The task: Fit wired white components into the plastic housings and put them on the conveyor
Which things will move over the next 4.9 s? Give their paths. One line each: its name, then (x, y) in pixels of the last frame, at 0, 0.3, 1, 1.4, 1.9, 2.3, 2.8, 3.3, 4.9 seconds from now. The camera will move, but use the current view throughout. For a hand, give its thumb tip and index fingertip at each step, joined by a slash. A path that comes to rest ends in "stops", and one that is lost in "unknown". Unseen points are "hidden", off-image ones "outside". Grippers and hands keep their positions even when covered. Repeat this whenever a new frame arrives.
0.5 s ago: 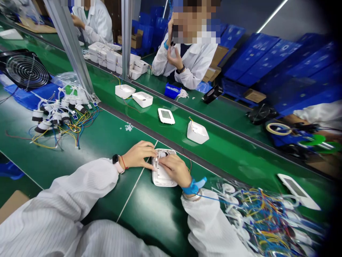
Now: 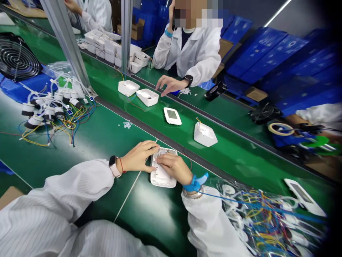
white plastic housing: (163, 170) (163, 170) (161, 169) (160, 169) (160, 169) (160, 170) (160, 170) (160, 168) (132, 84)
left hand: (156, 170)/(163, 150) (156, 171)/(163, 149) (153, 166)/(163, 147) (152, 166)/(163, 147) (152, 166)/(162, 147) (152, 166)/(162, 147) (152, 166)/(162, 148) (152, 165)/(163, 147) (135, 79)/(134, 81)
right hand: (158, 163)/(153, 163) (156, 162)/(152, 163) (170, 163)/(171, 163) (169, 162)/(167, 161) (169, 164)/(164, 162) (169, 166)/(165, 167) (171, 168)/(166, 165) (167, 168)/(168, 165) (178, 146)/(173, 147)

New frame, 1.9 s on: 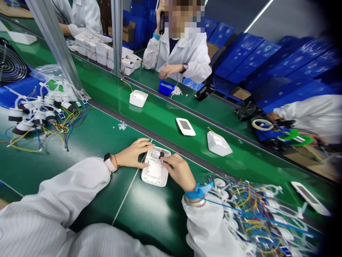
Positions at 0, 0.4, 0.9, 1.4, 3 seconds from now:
white plastic housing: (156, 168) (156, 169) (156, 168) (156, 167) (125, 87)
left hand: (148, 165)/(157, 147) (148, 165)/(157, 147) (148, 166)/(157, 147) (148, 165)/(157, 146) (128, 82)/(127, 83)
right hand: (164, 163)/(159, 161) (164, 164)/(161, 165) (166, 166)/(162, 164) (163, 166)/(164, 163) (172, 145)/(168, 146)

